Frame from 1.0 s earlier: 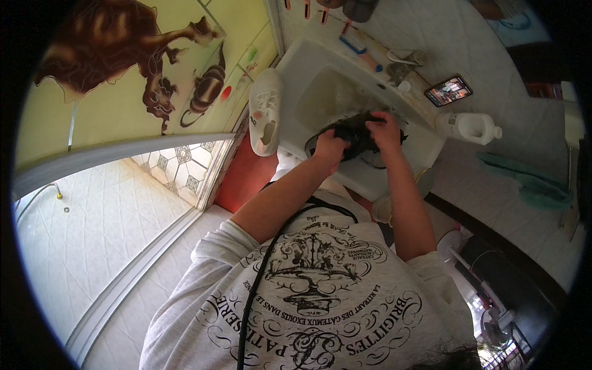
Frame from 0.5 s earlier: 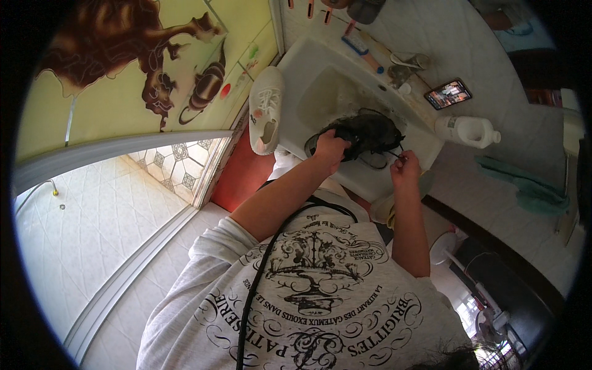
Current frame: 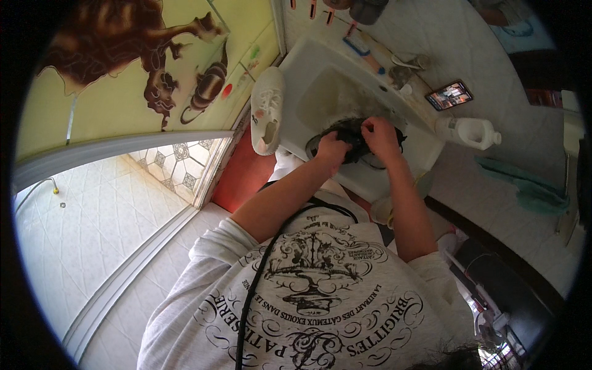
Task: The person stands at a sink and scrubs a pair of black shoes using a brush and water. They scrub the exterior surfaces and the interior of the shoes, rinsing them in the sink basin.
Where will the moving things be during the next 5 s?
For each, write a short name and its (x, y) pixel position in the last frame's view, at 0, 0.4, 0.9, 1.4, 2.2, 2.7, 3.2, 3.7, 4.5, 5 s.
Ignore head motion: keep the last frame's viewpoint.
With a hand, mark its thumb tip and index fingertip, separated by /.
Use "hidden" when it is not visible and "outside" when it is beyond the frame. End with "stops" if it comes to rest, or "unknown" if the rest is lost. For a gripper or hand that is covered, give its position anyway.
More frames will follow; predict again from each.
black shoelace: (364, 129) (365, 132) (365, 127) (375, 117) (363, 122) (379, 112) (381, 115) (361, 121) (369, 117) (368, 126)
right hand: (364, 130)/(366, 126) (368, 132)/(371, 128) (367, 130)/(367, 124) (388, 116)/(384, 114) (371, 126)/(367, 125) (392, 117)/(390, 106) (398, 114)/(395, 109) (375, 126)/(366, 122) (388, 122)/(380, 114) (375, 122)/(371, 119)

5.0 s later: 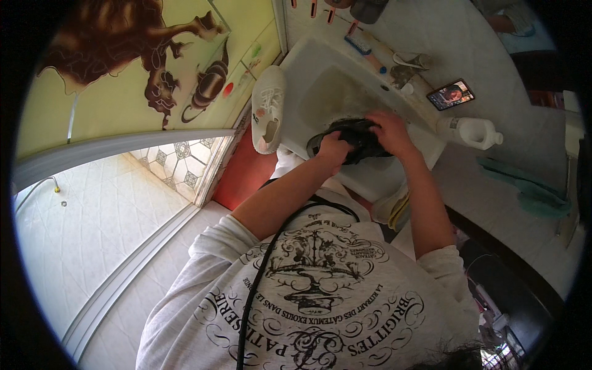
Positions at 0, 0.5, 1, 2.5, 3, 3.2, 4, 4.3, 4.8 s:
black shoelace: (370, 125) (394, 115) (370, 141) (368, 143) (379, 146) (385, 143) (391, 142) (375, 147) (401, 145)
right hand: (377, 122)/(374, 118) (416, 108)/(417, 107) (372, 144)/(375, 148) (369, 145)/(372, 148) (384, 144)/(385, 144) (383, 148)/(385, 142) (387, 150)/(390, 138) (376, 154)/(375, 148) (402, 149)/(404, 139)

